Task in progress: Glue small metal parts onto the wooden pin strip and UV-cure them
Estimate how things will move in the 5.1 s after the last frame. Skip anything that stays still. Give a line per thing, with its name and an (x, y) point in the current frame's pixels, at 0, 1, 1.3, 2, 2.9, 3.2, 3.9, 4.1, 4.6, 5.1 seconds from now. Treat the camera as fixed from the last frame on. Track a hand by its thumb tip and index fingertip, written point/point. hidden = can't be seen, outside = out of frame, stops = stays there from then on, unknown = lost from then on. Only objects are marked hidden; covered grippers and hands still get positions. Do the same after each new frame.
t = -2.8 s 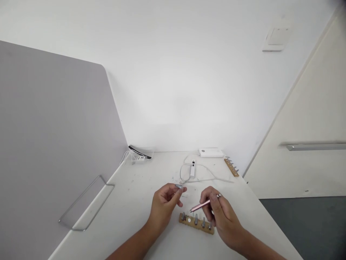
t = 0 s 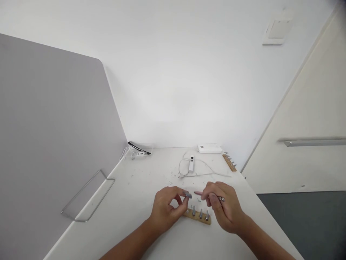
pink metal pen tool: (209, 196) (211, 187) (212, 198) (216, 191) (221, 166) (220, 170) (225, 163) (223, 164) (203, 138) (190, 150)
gray nail tip on metal holder: (188, 195) (188, 194) (188, 195) (188, 194) (182, 189) (182, 186) (176, 182) (177, 181) (171, 179) (171, 176)
left hand: (185, 197)/(188, 197) (185, 197)/(188, 197) (185, 197)/(188, 197) (185, 197)/(189, 197) (180, 192)/(183, 193) (179, 192)/(181, 191) (174, 185)/(176, 185) (175, 186)/(176, 185) (170, 182)/(172, 182) (169, 179)/(171, 179)
right hand: (209, 197)/(203, 204) (213, 188)/(204, 192) (212, 192)/(208, 206) (218, 188)/(204, 187) (221, 162)/(215, 162) (224, 163)/(219, 170) (222, 164)/(226, 160) (220, 166)/(220, 161) (206, 141)/(201, 129) unknown

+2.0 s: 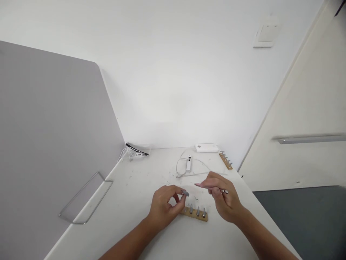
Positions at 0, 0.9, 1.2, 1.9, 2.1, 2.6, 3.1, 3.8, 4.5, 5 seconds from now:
pink metal pen tool: (211, 188) (217, 165) (216, 168) (221, 162) (219, 163) (197, 138) (186, 149) (176, 159) (177, 157) (173, 162)
gray nail tip on metal holder: (185, 193) (179, 187) (179, 185) (174, 181) (175, 181) (169, 178) stops
left hand: (182, 195)/(186, 196) (177, 191)/(180, 192) (176, 191)/(179, 190) (171, 184)/(173, 184) (172, 185)/(174, 185) (168, 182)/(170, 181) (167, 179)/(169, 179) (168, 180)/(171, 178) (168, 180)/(170, 181) (168, 180)/(170, 181)
right hand: (212, 185)/(200, 185) (217, 161)/(211, 161) (220, 161)/(215, 169) (218, 162)/(222, 159) (215, 165)/(216, 159) (199, 141)/(194, 129) unknown

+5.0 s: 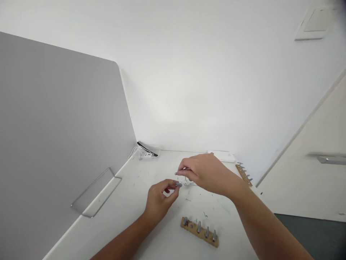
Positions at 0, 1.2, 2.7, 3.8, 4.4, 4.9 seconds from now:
pink metal pen tool: (183, 170) (184, 180) (184, 173) (186, 184) (189, 193) (188, 174)
right hand: (182, 170)/(183, 176) (180, 182)/(183, 190) (183, 171)/(188, 178) (180, 189)/(188, 196) (185, 191)/(194, 198) (187, 175)/(191, 180)

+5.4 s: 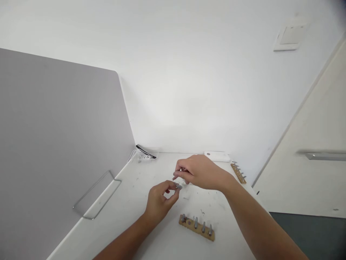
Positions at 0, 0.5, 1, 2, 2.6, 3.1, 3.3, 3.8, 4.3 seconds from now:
pink metal pen tool: (179, 173) (186, 188) (188, 176) (186, 189) (187, 186) (189, 177) (187, 185) (182, 173) (187, 168)
right hand: (177, 173)/(180, 178) (181, 186)/(190, 191) (186, 176)/(191, 180) (181, 185)/(189, 192) (183, 181)/(190, 187) (186, 175)/(192, 179) (182, 183)/(190, 188) (181, 171)/(182, 176) (187, 165)/(189, 170)

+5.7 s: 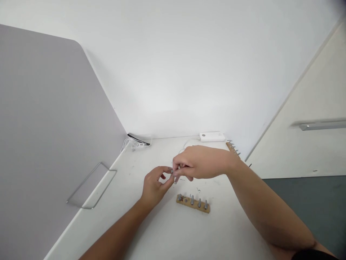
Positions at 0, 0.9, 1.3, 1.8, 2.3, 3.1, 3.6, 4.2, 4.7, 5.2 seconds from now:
pink metal pen tool: (178, 176) (177, 159) (185, 171) (179, 161) (172, 163) (175, 164) (175, 168) (181, 176) (184, 165) (176, 163)
right hand: (177, 173)/(181, 178) (171, 163)/(172, 161) (180, 169)/(182, 170) (178, 161)/(179, 162) (170, 162)/(171, 166) (173, 160)/(174, 163) (170, 169)/(173, 173) (175, 174)/(173, 174) (180, 164)/(177, 162) (174, 161)/(171, 160)

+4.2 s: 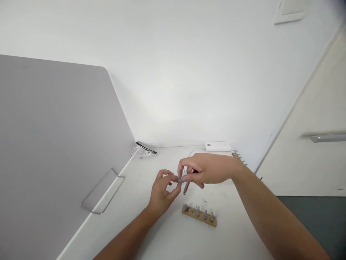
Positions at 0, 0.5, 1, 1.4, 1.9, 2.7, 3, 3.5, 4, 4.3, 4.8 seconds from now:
pink metal pen tool: (188, 183) (191, 172) (184, 170) (193, 178) (186, 167) (190, 175) (179, 172) (192, 179) (185, 166) (190, 183) (190, 174)
right hand: (183, 180)/(181, 180) (187, 171)/(184, 170) (182, 168)/(179, 167) (189, 176)/(186, 176) (186, 166)/(183, 165) (188, 173)/(187, 175) (176, 171)/(175, 169) (188, 175)/(185, 177) (183, 164)/(183, 165) (186, 178)/(183, 180) (187, 170)/(185, 172)

